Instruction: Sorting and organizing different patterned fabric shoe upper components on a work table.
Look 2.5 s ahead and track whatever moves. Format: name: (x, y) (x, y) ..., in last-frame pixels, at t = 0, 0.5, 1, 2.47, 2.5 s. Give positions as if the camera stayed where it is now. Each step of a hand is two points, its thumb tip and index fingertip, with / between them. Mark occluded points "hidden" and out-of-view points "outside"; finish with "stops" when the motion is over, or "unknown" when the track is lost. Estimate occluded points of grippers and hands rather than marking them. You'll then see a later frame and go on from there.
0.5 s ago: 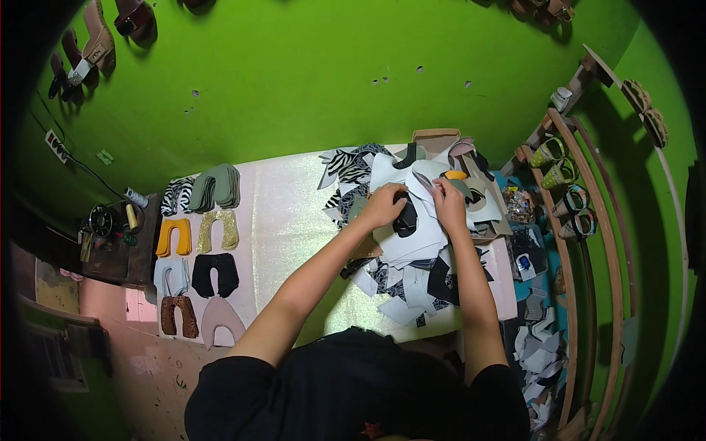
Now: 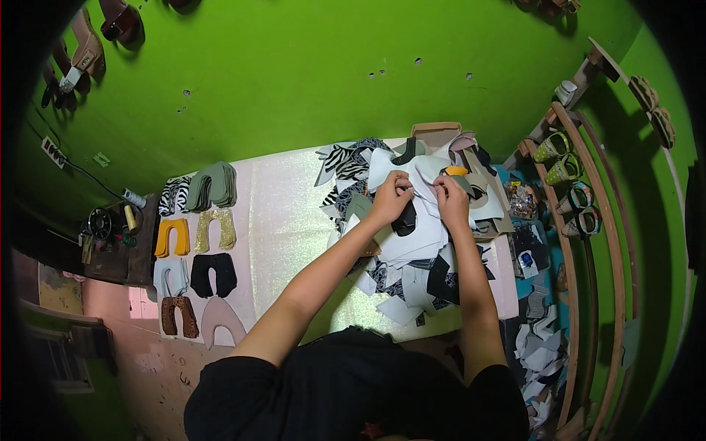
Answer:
white fabric shoe upper piece: (424, 187) (420, 186) (422, 183) (283, 254) (281, 255)
left hand: (412, 193)/(407, 177) (410, 186)/(400, 173) (407, 187)/(402, 177) (251, 235)/(313, 229) (249, 237)/(311, 231)
right hand: (441, 186)/(439, 183) (426, 193)/(431, 185) (435, 187)/(435, 181) (295, 276)/(283, 268) (292, 279)/(279, 270)

